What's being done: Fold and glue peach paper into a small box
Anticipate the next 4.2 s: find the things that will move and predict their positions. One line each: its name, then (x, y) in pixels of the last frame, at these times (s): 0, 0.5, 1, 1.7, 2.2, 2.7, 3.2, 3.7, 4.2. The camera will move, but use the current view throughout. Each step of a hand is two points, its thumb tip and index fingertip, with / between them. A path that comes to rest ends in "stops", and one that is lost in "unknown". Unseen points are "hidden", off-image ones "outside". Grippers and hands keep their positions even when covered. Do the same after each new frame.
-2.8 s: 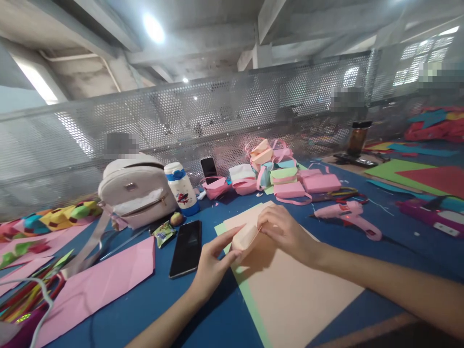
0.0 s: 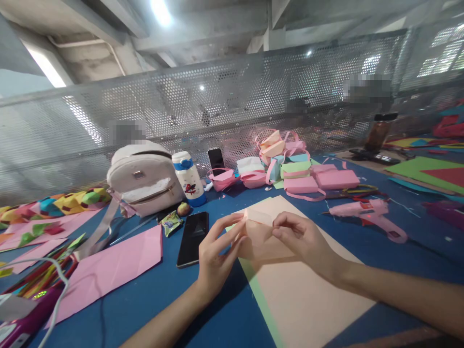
small folded peach paper box: (259, 236) (260, 235) (258, 235) (264, 236) (267, 237) (265, 236) (252, 228) (253, 233) (260, 243)
left hand: (241, 235)/(250, 221) (241, 236)/(250, 219) (245, 236)/(240, 211) (256, 247)/(257, 229) (260, 247)/(261, 231) (259, 250)/(256, 227) (244, 235)/(247, 219) (253, 237)/(249, 223) (256, 244)/(257, 235)
right hand: (271, 228)/(274, 233) (273, 228)/(276, 233) (272, 225)/(276, 230) (276, 238)/(274, 235) (277, 238)/(277, 237) (274, 241)/(274, 240) (276, 215)/(270, 224) (274, 240)/(263, 243) (274, 252)/(275, 257)

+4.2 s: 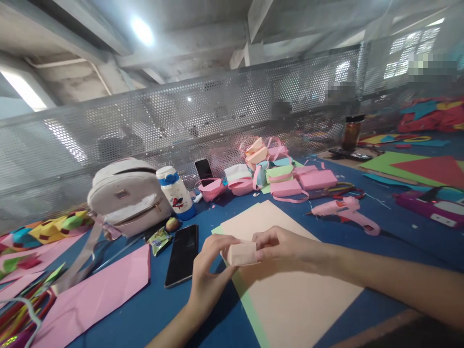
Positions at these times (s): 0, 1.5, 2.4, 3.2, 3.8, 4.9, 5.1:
small folded peach paper box: (243, 254) (240, 252) (242, 249) (242, 246) (237, 247) (231, 245) (229, 245)
left hand: (240, 255)/(240, 245) (243, 256)/(238, 244) (245, 259)/(242, 239) (243, 256)/(239, 235) (237, 250)/(232, 232) stops
right hand: (254, 262)/(258, 266) (251, 263)/(258, 259) (253, 239)/(255, 242) (252, 234)/(252, 235) (255, 253)/(235, 243) (232, 238)/(233, 245) (232, 239)/(231, 243)

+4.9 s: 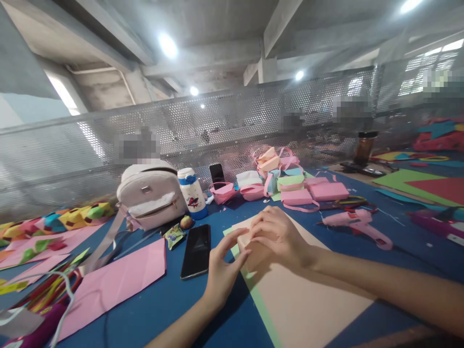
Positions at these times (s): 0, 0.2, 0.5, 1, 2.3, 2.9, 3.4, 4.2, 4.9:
small folded peach paper box: (248, 242) (247, 242) (248, 241) (249, 242) (252, 244) (248, 242) (242, 240) stops
left hand: (250, 248)/(247, 232) (249, 247)/(246, 232) (251, 248)/(247, 232) (249, 247)/(247, 232) (253, 251)/(249, 234) (262, 261)/(250, 224) (256, 257)/(241, 233) (249, 251)/(240, 239) (248, 249)/(239, 238)
right hand: (251, 235)/(251, 241) (250, 236)/(249, 240) (252, 237)/(251, 241) (256, 236)/(255, 238) (256, 240)/(255, 244) (259, 238)/(256, 242) (257, 244)/(251, 240) (259, 248)/(248, 249) (260, 249)/(246, 249)

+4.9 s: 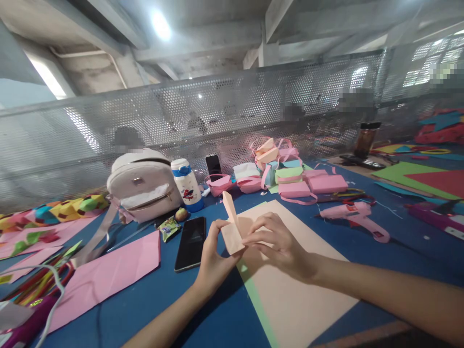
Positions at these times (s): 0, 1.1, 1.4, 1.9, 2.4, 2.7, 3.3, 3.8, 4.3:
right hand: (254, 244)/(240, 243) (255, 239)/(241, 239) (254, 239)/(239, 236) (253, 236)/(238, 229) (253, 234)/(239, 226) (254, 234)/(239, 227) (256, 237)/(238, 234) (256, 238)/(239, 237) (258, 239)/(242, 242)

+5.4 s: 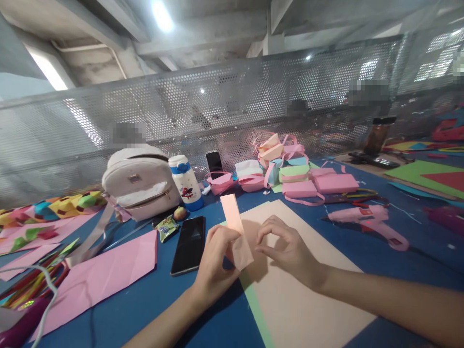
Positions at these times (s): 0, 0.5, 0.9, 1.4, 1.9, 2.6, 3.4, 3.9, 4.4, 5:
small folded peach paper box: (237, 235) (236, 234) (236, 234) (240, 236) (236, 231) (240, 234) (235, 231) (234, 233) (231, 229) (226, 227)
left hand: (241, 253)/(242, 244) (240, 253)/(241, 244) (240, 252)/(241, 243) (244, 254)/(249, 248) (238, 251)/(240, 242) (243, 253)/(248, 248) (244, 247)/(243, 242) (238, 249)/(241, 245) (235, 250)/(235, 244) (232, 242)/(228, 230)
right hand: (254, 245)/(261, 247) (256, 243)/(257, 249) (254, 245)/(256, 250) (252, 248)/(259, 257) (256, 247)/(263, 255) (254, 245)/(265, 262) (256, 253)/(273, 259) (252, 251)/(268, 265) (254, 241)/(260, 252) (254, 250)/(270, 267)

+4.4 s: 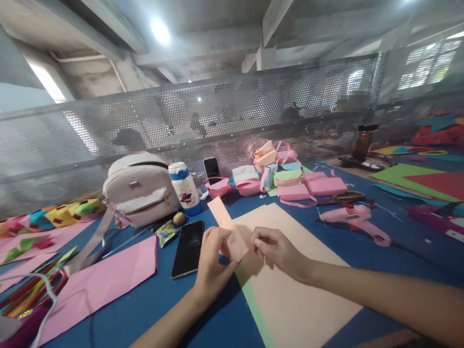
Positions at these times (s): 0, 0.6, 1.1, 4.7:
left hand: (233, 250)/(233, 244) (231, 243)/(226, 232) (233, 250)/(233, 232) (261, 285)/(270, 265)
right hand: (251, 241)/(257, 252) (250, 249)/(265, 265) outside (307, 251)/(273, 236)

